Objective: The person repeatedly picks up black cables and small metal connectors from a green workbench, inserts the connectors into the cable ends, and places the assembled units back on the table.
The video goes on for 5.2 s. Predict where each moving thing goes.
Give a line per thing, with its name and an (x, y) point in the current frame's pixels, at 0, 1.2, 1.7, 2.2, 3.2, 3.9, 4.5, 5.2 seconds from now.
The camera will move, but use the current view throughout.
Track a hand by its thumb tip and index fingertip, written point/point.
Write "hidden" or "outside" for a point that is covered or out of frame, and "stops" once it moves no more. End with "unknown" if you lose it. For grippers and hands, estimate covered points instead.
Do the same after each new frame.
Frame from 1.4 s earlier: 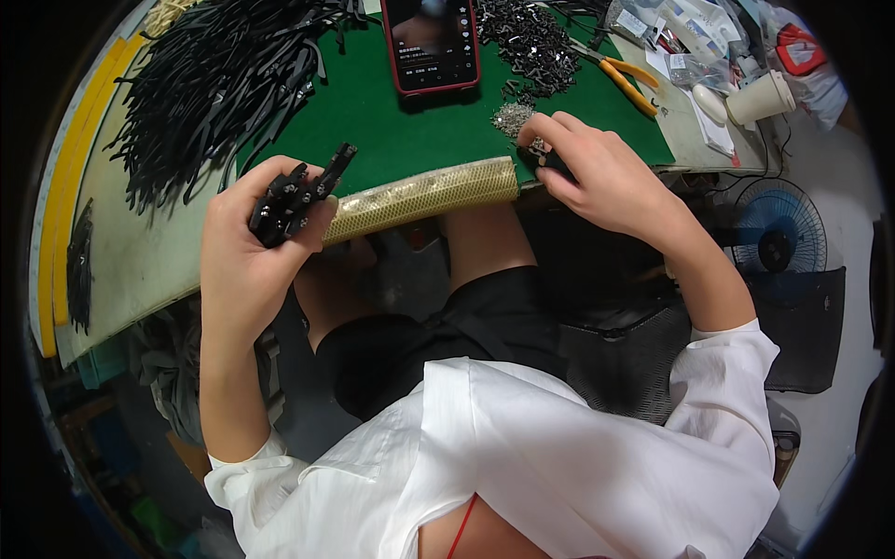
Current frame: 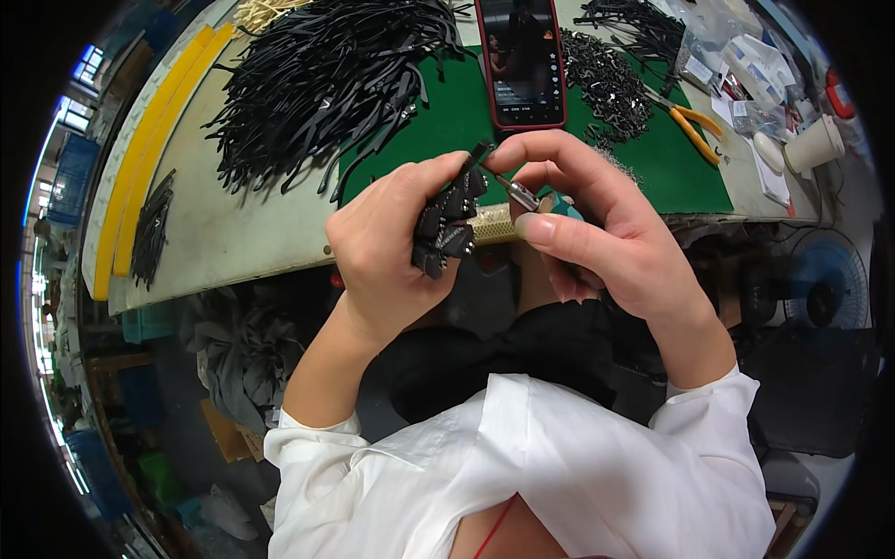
small teal-handled screwdriver: (548, 210) (565, 232) (596, 226) (642, 193) (629, 203) (607, 195) (535, 225) (536, 240)
bunch of black plastic strips with metal ends: (450, 217) (369, 139) (381, 138) (383, 141) (401, 148) (396, 166) (441, 214) (456, 234)
left hand: (453, 210)/(457, 155) (381, 144)/(357, 126) (375, 150)/(380, 118) (381, 155)/(375, 135) (434, 160)/(441, 151) (420, 180)/(426, 148) (444, 191)/(452, 155) (490, 216)/(460, 164)
right hand: (530, 225)/(497, 165) (548, 232)/(538, 205) (580, 228)/(569, 200) (636, 205)/(629, 172) (628, 209)/(614, 186) (612, 207)/(591, 176) (531, 220)/(487, 172) (530, 205)/(485, 178)

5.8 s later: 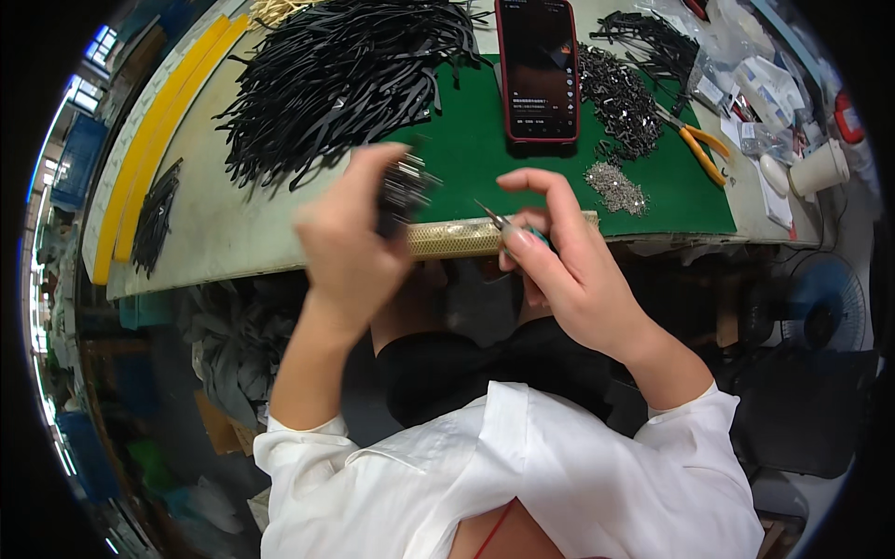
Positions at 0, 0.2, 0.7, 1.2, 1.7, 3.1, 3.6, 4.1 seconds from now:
small teal-handled screwdriver: (523, 235) (581, 264) (572, 263) (552, 270) (572, 280) (579, 276) stops
bunch of black plastic strips with metal ends: (400, 193) (182, 214) (156, 217) stops
left hand: (380, 181)/(371, 144) (210, 198)/(191, 211) (188, 182)/(155, 186) (433, 145)/(436, 113) (418, 67)/(416, 44) (449, 42)/(454, 39) (409, 132)/(436, 124) (426, 122)/(402, 110)
right hand: (517, 244)/(516, 199) (568, 270)/(555, 230) (564, 262)/(552, 232) (534, 279)/(523, 250) (555, 290)/(541, 270) (560, 283)/(546, 268) (557, 290)/(543, 274) (560, 284)/(547, 266)

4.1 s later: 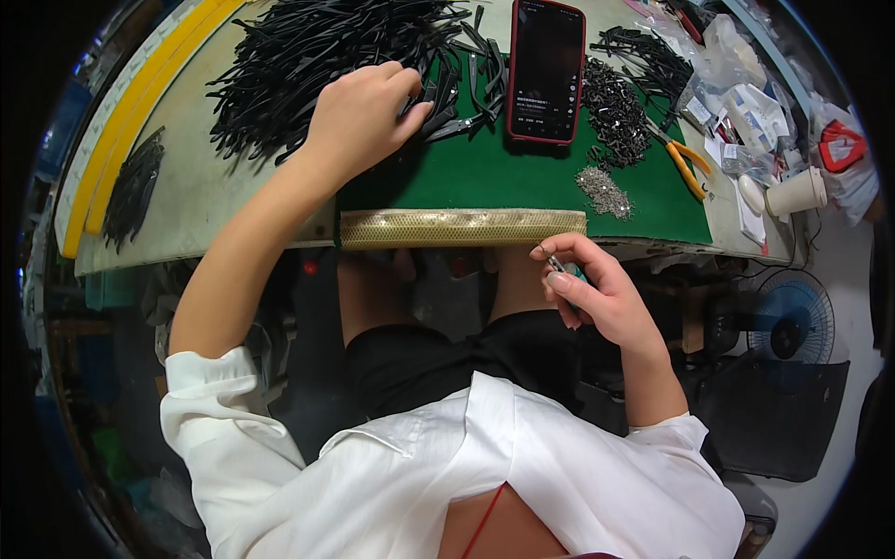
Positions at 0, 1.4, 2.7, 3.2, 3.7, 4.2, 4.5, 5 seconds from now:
small teal-handled screwdriver: (569, 273) (615, 218) (616, 224) (616, 226) (602, 215) (560, 216) (547, 221) (533, 232)
bunch of black plastic strips with metal ends: (417, 98) (459, 164) (465, 177) (465, 178) (474, 175) (489, 182) stops
left hand: (429, 110)/(406, 95) (469, 181)/(471, 146) (473, 193)/(477, 166) (473, 193)/(475, 166) (483, 190)/(484, 169) (495, 190)/(503, 166) (490, 193)/(495, 170) (480, 197)/(487, 182)
right hand: (550, 276)/(536, 259) (612, 229)/(604, 205) (612, 235)/(607, 207) (612, 233)/(602, 208) (602, 224)/(590, 198) (544, 223)/(528, 182) (530, 223)/(516, 186) (524, 205)/(517, 194)

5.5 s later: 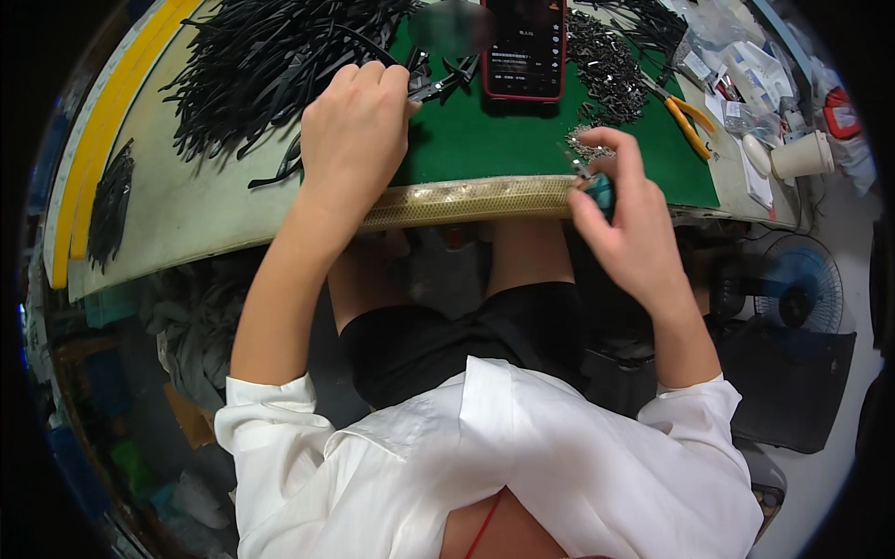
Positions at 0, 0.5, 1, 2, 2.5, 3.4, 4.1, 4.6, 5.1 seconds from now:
small teal-handled screwdriver: (597, 187) (618, 185) (619, 186) (614, 186) (604, 182) (537, 188) (564, 199) (620, 185) (616, 189)
bunch of black plastic strips with metal ends: (413, 91) (349, 39) (353, 79) (385, 116) (395, 126) (465, 171) (369, 69) (384, 63) (380, 104)
left hand: (412, 100)/(396, 87) (390, 42)/(382, 52) (403, 70)/(405, 43) (427, 123)/(428, 96) (425, 136)/(428, 107) (441, 184)/(470, 129) (345, 89)/(355, 54) (383, 68)/(367, 64) (404, 118)/(421, 57)
right hand: (574, 195)/(589, 139) (612, 194)/(604, 166) (615, 198)/(609, 170) (613, 199)/(598, 171) (604, 194)/(588, 162) (524, 176)/(498, 147) (534, 210)/(550, 150) (615, 195)/(610, 164) (612, 201)/(599, 175)

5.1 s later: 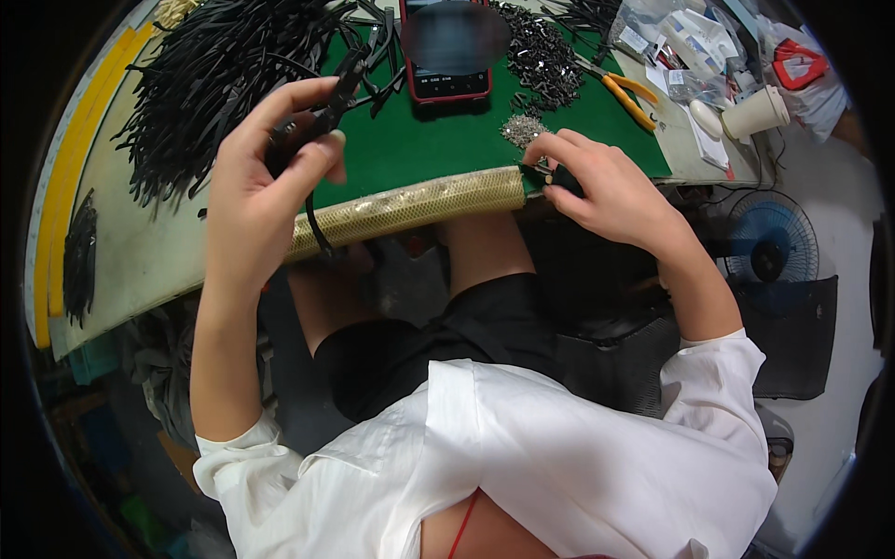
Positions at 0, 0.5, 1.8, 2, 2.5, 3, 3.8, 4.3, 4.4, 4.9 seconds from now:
small teal-handled screwdriver: (557, 173) (544, 171) (475, 184) (469, 180) (447, 185) (499, 201) (540, 195) (553, 168) (550, 166) (543, 162)
bunch of black plastic strips with metal ends: (305, 130) (313, 151) (397, 178) (392, 177) (395, 187) (365, 92) (274, 92) (283, 105) (286, 103) (300, 126)
left hand: (328, 140)/(340, 77) (341, 157)/(345, 115) (380, 199)/(393, 138) (373, 204)/(388, 138) (372, 198)/(386, 141) (346, 93)/(344, 70) (274, 97)/(281, 69) (299, 114)/(292, 95) (302, 105)/(296, 83) (320, 133)/(324, 106)
right hand: (555, 186)/(537, 162) (544, 184)/(526, 158) (451, 198)/(427, 152) (443, 193)/(419, 148) (435, 177)/(435, 142) (471, 214)/(479, 158) (546, 205)/(517, 141) (545, 180)/(538, 142) (545, 178)/(537, 147) (536, 172)/(527, 146)

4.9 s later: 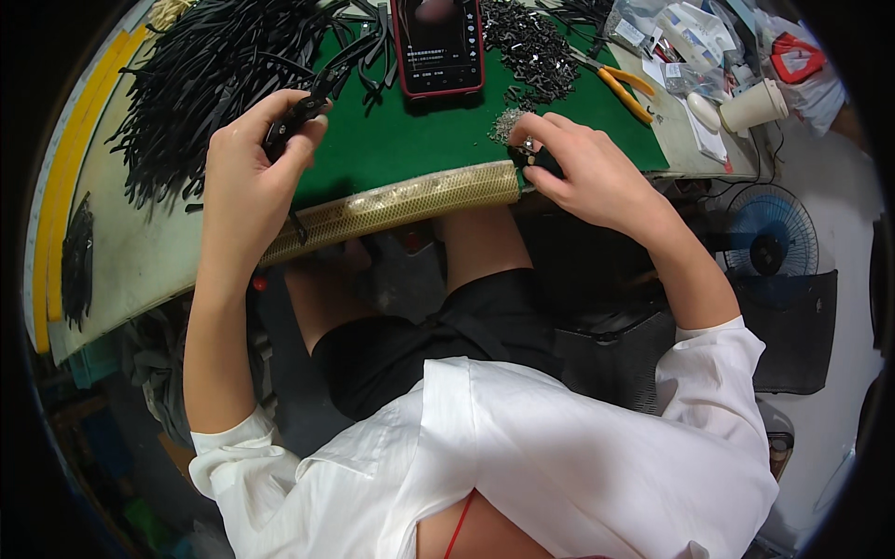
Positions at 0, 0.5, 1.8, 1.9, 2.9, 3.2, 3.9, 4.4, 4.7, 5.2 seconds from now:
small teal-handled screwdriver: (538, 155) (507, 146) (436, 196) (435, 199) (534, 162) (536, 173) (527, 162) (528, 160) (510, 149) (512, 147)
bunch of black plastic strips with metal ends: (291, 123) (296, 144) (360, 194) (363, 196) (231, 166) (209, 156) (288, 175) (295, 174) (292, 174) (288, 181)
left hand: (311, 130)/(315, 103) (316, 150)/(319, 116) (343, 201)/(353, 147) (342, 200)/(352, 149) (241, 166)/(229, 160) (232, 151)/(221, 138) (317, 176)/(318, 147) (325, 175)/(325, 150) (320, 175)/(322, 141) (316, 186)/(316, 147)
right hand: (531, 165)/(522, 139) (507, 157)/(489, 131) (414, 155)/(394, 156) (413, 159)/(398, 158) (528, 173)/(507, 138) (533, 180)/(506, 141) (521, 168)/(510, 145) (522, 165)/(511, 143) (511, 153)/(499, 133) (507, 156)/(481, 124)

